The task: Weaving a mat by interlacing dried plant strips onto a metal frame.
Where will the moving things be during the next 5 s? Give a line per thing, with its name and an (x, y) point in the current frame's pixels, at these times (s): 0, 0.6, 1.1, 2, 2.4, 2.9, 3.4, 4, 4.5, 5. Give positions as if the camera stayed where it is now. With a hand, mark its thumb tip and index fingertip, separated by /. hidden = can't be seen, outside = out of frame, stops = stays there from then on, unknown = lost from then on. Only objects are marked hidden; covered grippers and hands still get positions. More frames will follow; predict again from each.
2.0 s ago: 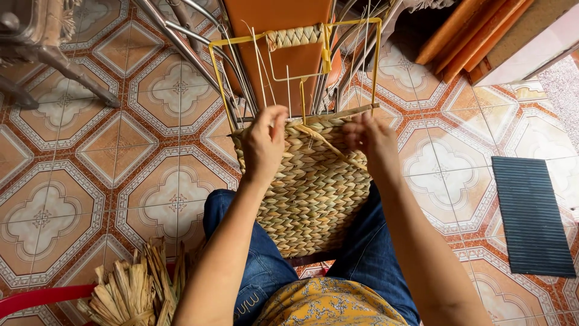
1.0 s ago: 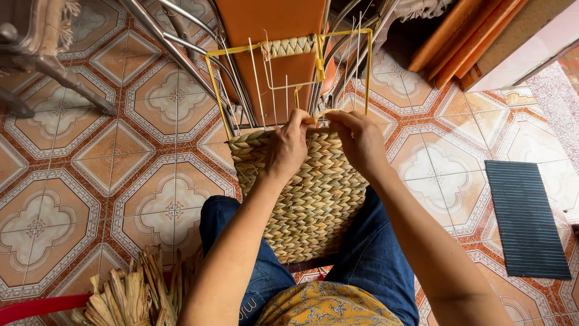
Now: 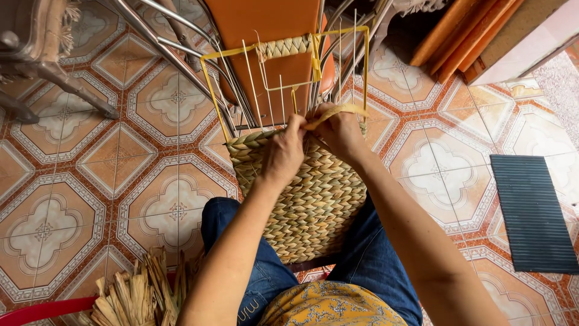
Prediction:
long tan dried plant strip: (337, 110) (363, 119) (340, 120) (337, 123) (344, 130) (336, 131) (340, 127) hidden hidden (309, 112)
short greenish-brown dried plant strip: hidden (328, 158) (328, 158) (328, 158) (328, 158) (328, 158) (334, 149) (301, 90) (329, 112) (282, 118)
left hand: (298, 130)/(302, 127) (303, 125)/(303, 124) (300, 124)/(302, 125) (312, 129)/(316, 126) (310, 119)/(312, 120) (290, 114)/(290, 111) (306, 126)/(302, 127) (290, 128)/(290, 124) (293, 137)/(281, 144) (271, 142)/(269, 138)
right hand: (311, 122)/(311, 123) (354, 124)/(345, 126) (313, 132)/(313, 126) (338, 131)/(341, 115) (362, 133)/(368, 135) (335, 138)/(341, 127) (360, 139)/(355, 132) (301, 102)/(299, 91) (324, 132)/(326, 122) (314, 124)/(321, 127)

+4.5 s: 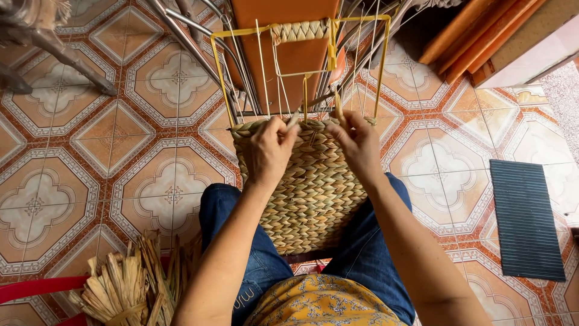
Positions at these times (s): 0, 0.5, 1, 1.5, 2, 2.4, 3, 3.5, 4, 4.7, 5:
long tan dried plant strip: hidden (315, 106) (327, 118) (310, 121) (352, 152) (331, 137) (307, 126) (320, 154) stops
short greenish-brown dried plant strip: (338, 107) (290, 110) (308, 171) (313, 176) (313, 176) (299, 151) (307, 93) (307, 91) (308, 86) (298, 91) (309, 85)
left hand: (298, 130)/(285, 137) (276, 134)/(274, 130) (286, 139)/(285, 136) (289, 131)/(285, 128) (289, 128)/(286, 120) (292, 121)/(289, 117) (295, 117)/(293, 119) stops
right hand: (331, 126)/(333, 117) (321, 118)/(327, 121) (342, 122)/(337, 116) (310, 123)/(311, 118) (297, 125)/(301, 122) (306, 163)/(311, 156) (310, 118)/(304, 106) (308, 103)/(303, 103) (307, 95)/(299, 96) (315, 96)/(308, 85) (315, 92)/(310, 88)

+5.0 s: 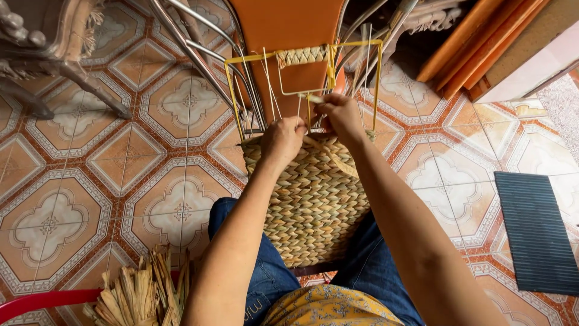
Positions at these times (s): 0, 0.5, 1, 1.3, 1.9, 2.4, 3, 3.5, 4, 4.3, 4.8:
long tan dried plant strip: (335, 159) (341, 163) (344, 148) (410, 133) (379, 109) (374, 103) (398, 102) (373, 116) (379, 127) (381, 124) (363, 130)
short greenish-brown dried plant strip: (316, 100) (342, 135) (354, 135) (351, 140) (345, 150) (339, 162) stops
left hand: (302, 131)/(303, 131) (306, 132)/(306, 130) (308, 141)/(320, 133) (313, 125)/(317, 131) (312, 134)/(313, 131) (316, 130)/(316, 130) (315, 131)/(315, 130) (314, 129)/(314, 129) (316, 131)/(317, 132) (314, 132)/(317, 137) (323, 127)/(325, 126)
right hand: (321, 107)/(316, 103) (360, 134)/(352, 130) (333, 150)/(336, 149) (357, 129)/(358, 122) (324, 126)/(322, 125) (332, 128)/(327, 129) (345, 117)/(341, 117) (332, 142)/(328, 135) (329, 148)/(329, 107) (377, 119)/(379, 99) (349, 135)/(364, 135)

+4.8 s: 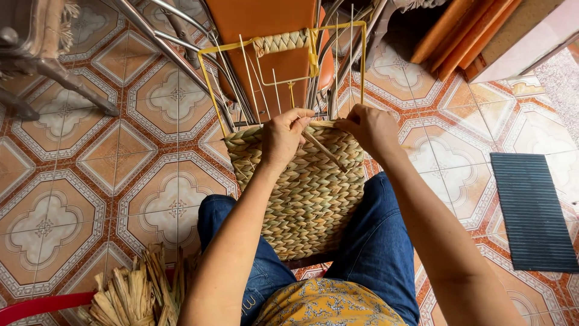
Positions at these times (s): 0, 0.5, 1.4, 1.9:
short greenish-brown dried plant strip: (325, 150) (327, 146) (332, 137) (338, 139)
right hand: (337, 124)/(353, 123) (342, 116)/(338, 111) (343, 123)/(353, 123) (352, 125)/(357, 126)

